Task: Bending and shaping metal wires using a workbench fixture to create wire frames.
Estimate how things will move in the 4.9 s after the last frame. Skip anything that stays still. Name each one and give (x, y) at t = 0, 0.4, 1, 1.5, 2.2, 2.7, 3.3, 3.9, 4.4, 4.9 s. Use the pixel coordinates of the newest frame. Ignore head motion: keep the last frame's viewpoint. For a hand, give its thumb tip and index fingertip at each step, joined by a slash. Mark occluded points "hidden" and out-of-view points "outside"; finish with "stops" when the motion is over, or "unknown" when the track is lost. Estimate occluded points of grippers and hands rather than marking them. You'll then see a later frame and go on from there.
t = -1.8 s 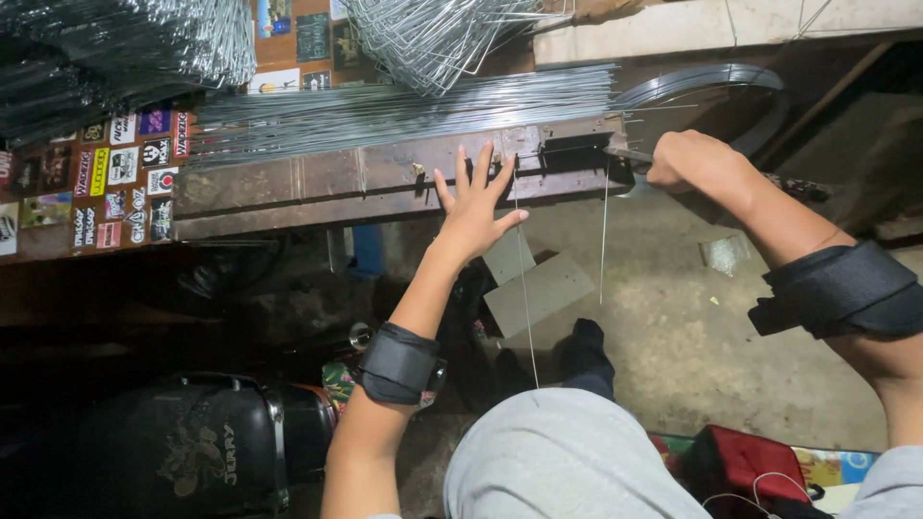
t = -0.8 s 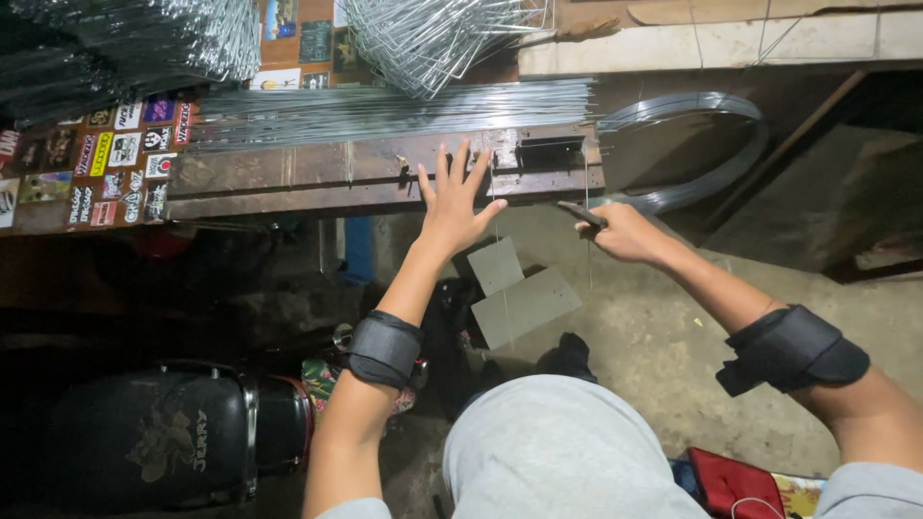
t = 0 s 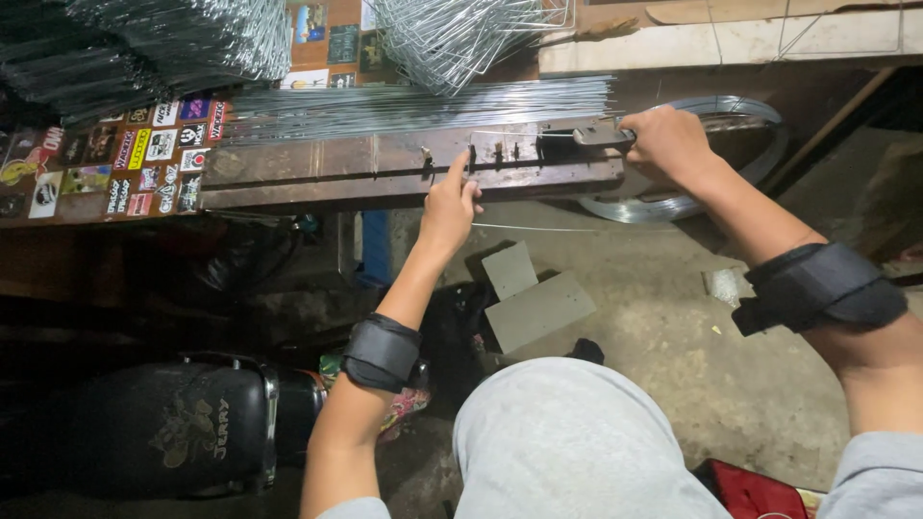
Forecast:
long metal bending wrench: (649, 137) (649, 142) (646, 135) (651, 134) (689, 62) (640, 46) (616, 60) (676, 92) (683, 165) (711, 156)
left hand: (470, 185)/(468, 152) (481, 197)/(472, 161) (475, 184)/(469, 147) (476, 189)/(468, 159) (479, 213)/(468, 155) (480, 214)/(468, 157) (479, 211)/(467, 159) (469, 198)/(464, 159) stops
right hand: (632, 150)/(620, 133) (623, 144)/(623, 134) (624, 143)/(614, 142) (617, 143)/(618, 139) (659, 107)/(661, 107) (628, 97)/(640, 97) (613, 108)/(617, 108) (651, 133)/(655, 129) (655, 174)/(668, 174) (659, 170)/(669, 164)

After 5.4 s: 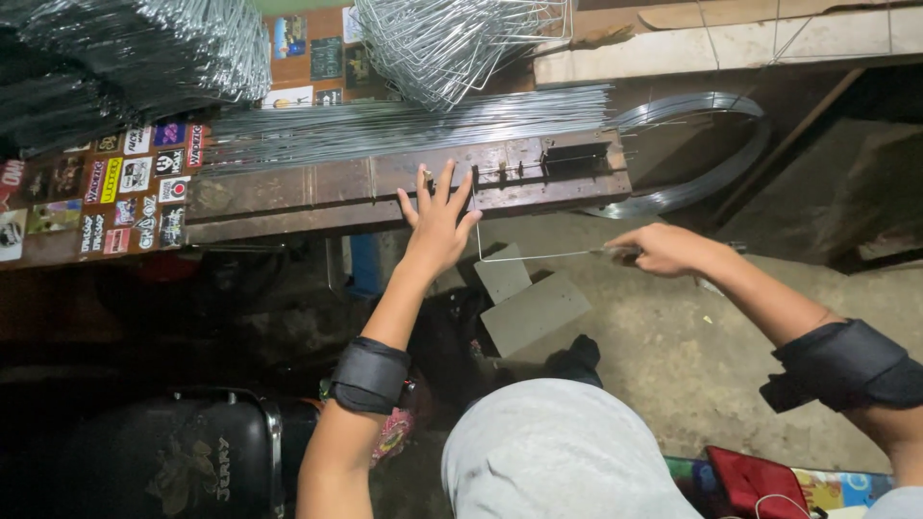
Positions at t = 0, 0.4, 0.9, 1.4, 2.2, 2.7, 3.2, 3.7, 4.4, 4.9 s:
long metal bending wrench: (671, 252) (729, 177) (742, 120) (719, 140) (714, 145) (712, 153) (713, 132) (687, 88) (615, 82) (651, 91)
thin steel wire with rectangular bends: (519, 219) (528, 184) (516, 173) (539, 217) (551, 219) (548, 218) stops
left hand: (478, 215)/(470, 176) (483, 205)/(480, 169) (466, 170)/(472, 173) (482, 207)/(478, 188) (491, 219)/(478, 198) (497, 208)/(485, 178) (498, 218)/(480, 181) (495, 225)/(478, 188) (492, 227)/(478, 189) (492, 235)/(481, 184)
right hand: (642, 258)/(610, 243) (678, 189)/(669, 182) (685, 126)/(680, 129) (675, 159)/(662, 136) (679, 158)/(664, 138) (673, 162)/(661, 147) (687, 151)/(668, 136) (661, 133)/(670, 135) (613, 127)/(623, 125) (634, 130)/(636, 129)

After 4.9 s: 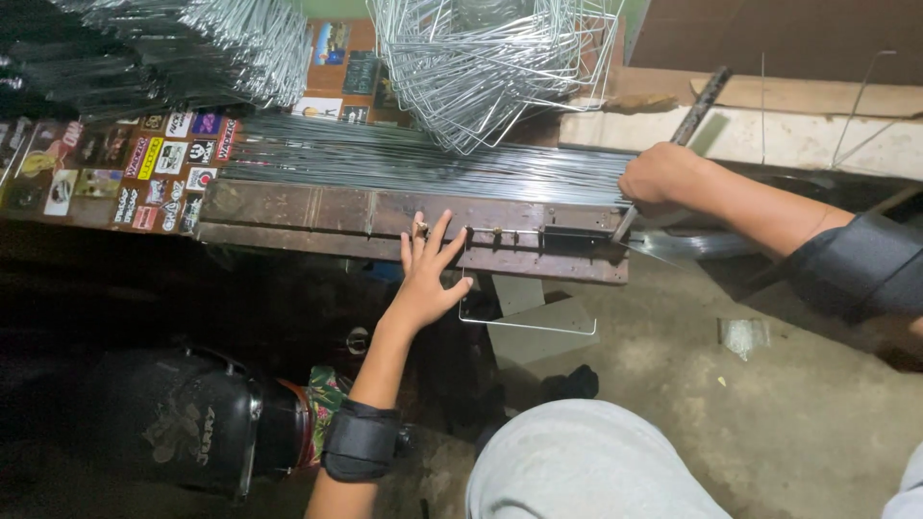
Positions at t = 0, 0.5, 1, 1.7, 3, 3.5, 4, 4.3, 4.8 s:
long metal bending wrench: (671, 156) (724, 205) (736, 247) (734, 256) (677, 282) (643, 234) (648, 231) (654, 218) (650, 231)
thin steel wire with rectangular bends: (531, 280) (539, 276) (543, 272) (542, 268) (548, 277) (559, 290) (562, 291) (561, 297) (567, 297)
left hand: (470, 284)/(467, 232) (473, 276)/(467, 226) (476, 272)/(472, 223) (475, 265)/(472, 220) (479, 285)/(497, 241) (513, 287)/(516, 276) (523, 297)/(517, 274) (503, 274)/(500, 252) (522, 259)/(520, 229)
right hand: (646, 194)/(649, 192) (669, 240)/(682, 232) (665, 255)/(680, 247) (662, 255)/(680, 247) (619, 285)/(611, 260) (638, 236)/(621, 217) (616, 221)/(625, 221) (621, 219)/(625, 220) (618, 226)/(621, 223)

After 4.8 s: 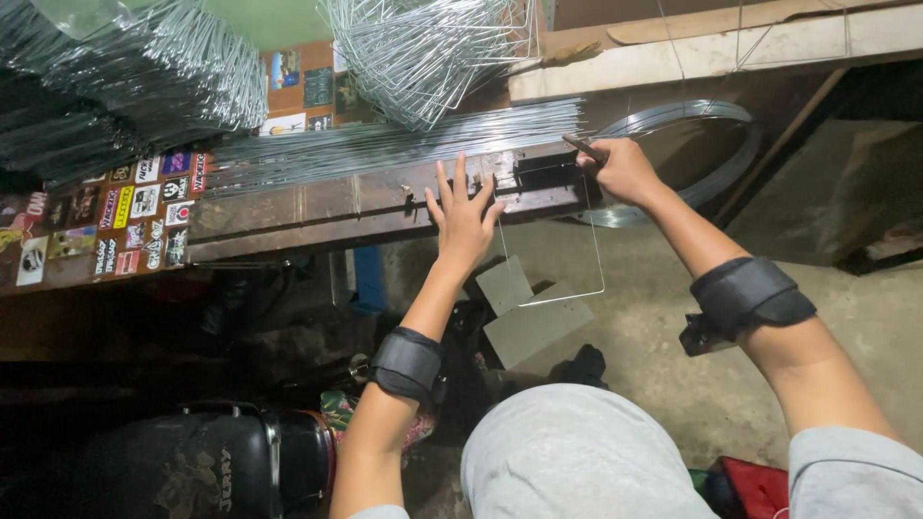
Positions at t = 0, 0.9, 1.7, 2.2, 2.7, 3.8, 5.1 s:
long metal bending wrench: (609, 161) (604, 195) (618, 191) (674, 101) (618, 69) (629, 100) (642, 191)
right hand: (580, 163)/(583, 162) (571, 192)/(576, 183) (578, 195)/(578, 152) (634, 157)/(631, 135) (603, 124)/(612, 126) (608, 145)/(611, 142) (621, 192)/(631, 194)

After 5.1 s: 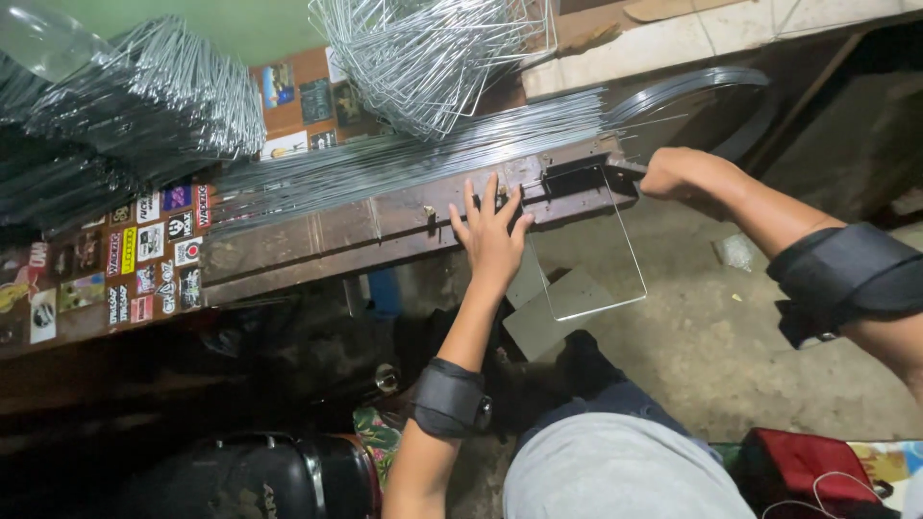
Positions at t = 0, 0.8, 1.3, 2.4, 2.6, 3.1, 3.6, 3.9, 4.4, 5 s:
long metal bending wrench: (675, 182) (659, 279) (662, 253) (706, 148) (726, 126) (721, 107) (654, 112) (636, 108) (660, 104) (699, 88)
thin steel wire with rectangular bends: (580, 245) (577, 250) (570, 232) (586, 142) (598, 122) outside (440, 15) hidden hidden hidden
left hand: (529, 219)/(518, 194) (525, 210)/(517, 188) (509, 176)/(500, 154) (524, 101)/(527, 106) (501, 86)/(507, 91) outside (370, 38)/(356, 30) (398, 134)/(390, 126) (408, 181)/(400, 178) (430, 192)/(420, 186)
right hand: (654, 185)/(663, 185) (624, 265)/(616, 259) (630, 243)/(617, 233) (670, 149)/(656, 116) (696, 126)/(680, 87) (685, 101)/(671, 98) (636, 122)/(615, 102) (629, 122)/(606, 120) (631, 126)/(614, 115) (669, 106)/(647, 90)

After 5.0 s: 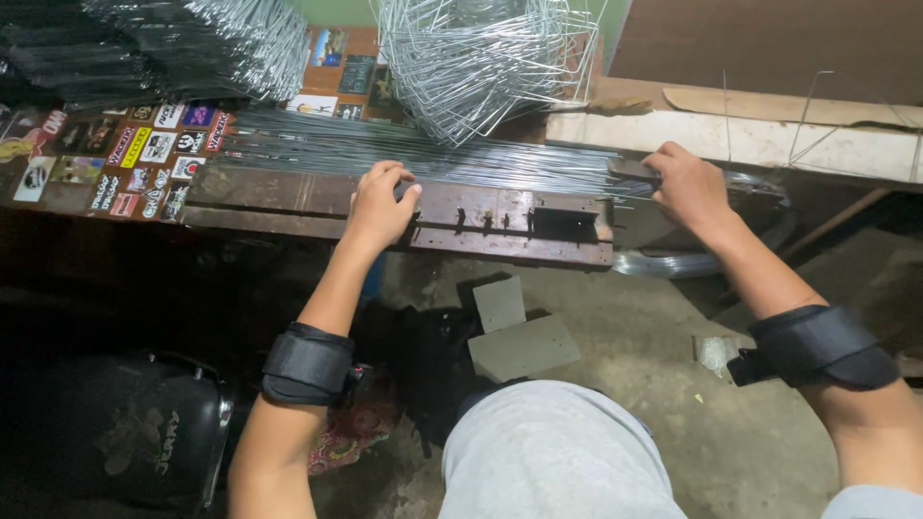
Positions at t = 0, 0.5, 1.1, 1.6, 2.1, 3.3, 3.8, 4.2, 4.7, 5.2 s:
long metal bending wrench: (692, 180) (817, 217) (778, 250) (677, 254) (688, 248) (679, 239) (670, 235) (676, 237) (675, 232) (736, 170)
straight thin steel wire: (490, 180) (601, 196) (656, 216) (647, 235) (644, 227) (627, 223) (615, 223) (619, 219) (606, 221) (595, 220)
left hand: (416, 190)/(411, 182) (420, 182)/(417, 157) (474, 199)/(476, 193) (491, 222)/(501, 211) (460, 219)/(472, 211) (473, 230)/(471, 212) (487, 251)/(472, 206) (488, 250)/(472, 204) (498, 258)/(469, 203) (496, 261)/(469, 205)
right hand: (661, 188)/(645, 167) (795, 196)/(789, 203) (766, 236)/(757, 226) (648, 243)/(647, 233) (662, 236)/(657, 225) (645, 226)/(648, 220) (637, 229)/(641, 226) (649, 228)/(642, 218) (646, 232)/(647, 202) (691, 206)/(681, 197)

